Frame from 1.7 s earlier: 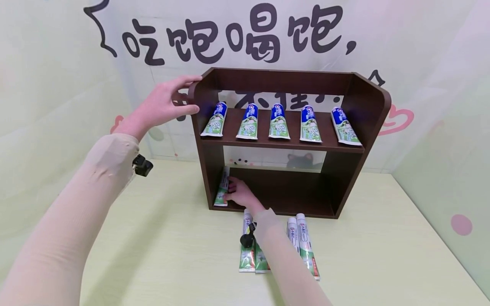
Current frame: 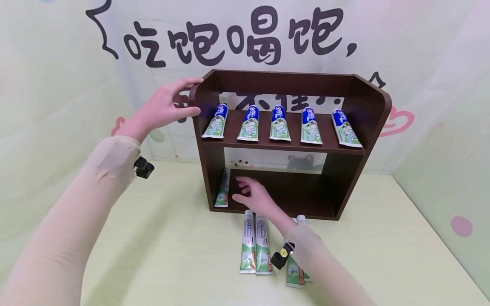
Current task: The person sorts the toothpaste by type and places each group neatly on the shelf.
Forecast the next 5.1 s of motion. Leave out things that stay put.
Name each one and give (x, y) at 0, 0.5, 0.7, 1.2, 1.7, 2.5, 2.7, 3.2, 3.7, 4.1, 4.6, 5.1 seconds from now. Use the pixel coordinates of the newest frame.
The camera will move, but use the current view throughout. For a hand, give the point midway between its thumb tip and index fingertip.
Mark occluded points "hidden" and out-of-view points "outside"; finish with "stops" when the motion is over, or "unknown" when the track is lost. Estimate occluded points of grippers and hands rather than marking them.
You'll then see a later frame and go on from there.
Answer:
green and white toothpaste tube: (307, 249) (307, 249) (307, 249) (307, 249) (307, 249) (307, 249) (307, 249) (307, 249) (307, 248) (305, 248) (306, 247) (302, 237)
right hand: (227, 187) (250, 190) (262, 192) (284, 205) (293, 215) (297, 229) (297, 232) (295, 237) (294, 238) (291, 237) (291, 235) (288, 226)

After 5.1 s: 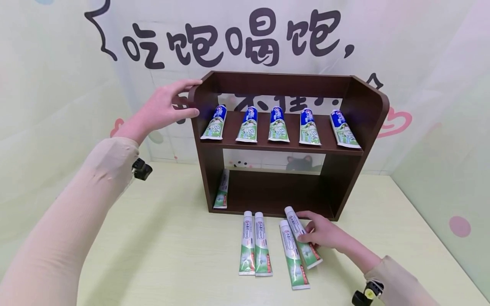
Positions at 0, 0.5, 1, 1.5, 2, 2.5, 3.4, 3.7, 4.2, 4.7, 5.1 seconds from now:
green and white toothpaste tube: (302, 237) (294, 223) (289, 213) (282, 206) (273, 198) (264, 187) (250, 180) (248, 182) (247, 187) stops
right hand: (288, 227) (281, 213) (278, 204) (272, 197) (264, 189) (255, 179) (245, 173) (242, 175) (241, 180) (240, 182) (239, 185)

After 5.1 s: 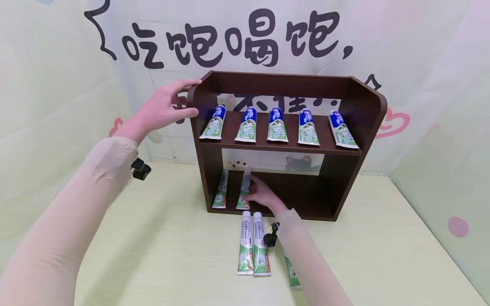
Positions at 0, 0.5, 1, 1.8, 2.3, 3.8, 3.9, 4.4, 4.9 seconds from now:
right hand: (237, 185) (237, 186) (236, 186) (237, 188) (240, 188) (273, 214) (275, 217) (278, 231) (274, 239)

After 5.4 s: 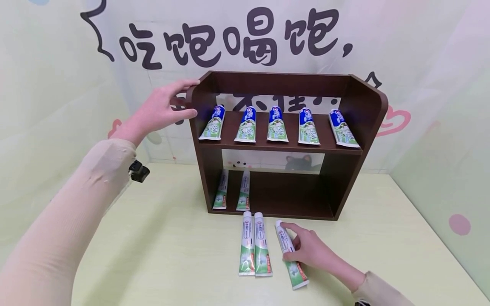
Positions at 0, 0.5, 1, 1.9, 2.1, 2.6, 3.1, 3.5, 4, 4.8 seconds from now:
green and white toothpaste tube: (290, 254) (290, 250) (288, 231) (278, 197) (275, 190) (272, 183) (269, 187) (269, 189) stops
right hand: (273, 238) (275, 234) (275, 217) (269, 185) (268, 179) (266, 172) (262, 176) (263, 180) (263, 183) (260, 187)

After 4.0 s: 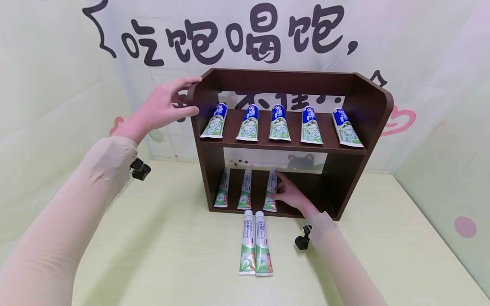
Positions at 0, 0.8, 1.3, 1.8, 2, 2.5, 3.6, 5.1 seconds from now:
right hand: (264, 182) (262, 186) (262, 186) (261, 186) (262, 186) (264, 183) (256, 209) (249, 229)

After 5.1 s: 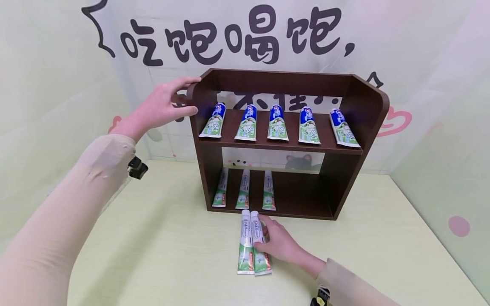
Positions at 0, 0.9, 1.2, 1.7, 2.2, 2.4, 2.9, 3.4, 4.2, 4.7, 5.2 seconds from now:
green and white toothpaste tube: (259, 243) (261, 244) (265, 244) (271, 232) (275, 223) (277, 221) (281, 211) (287, 203) (293, 189) stops
right hand: (247, 228) (248, 230) (251, 229) (259, 217) (263, 210) (264, 207) (270, 199) (277, 191) (284, 178) stops

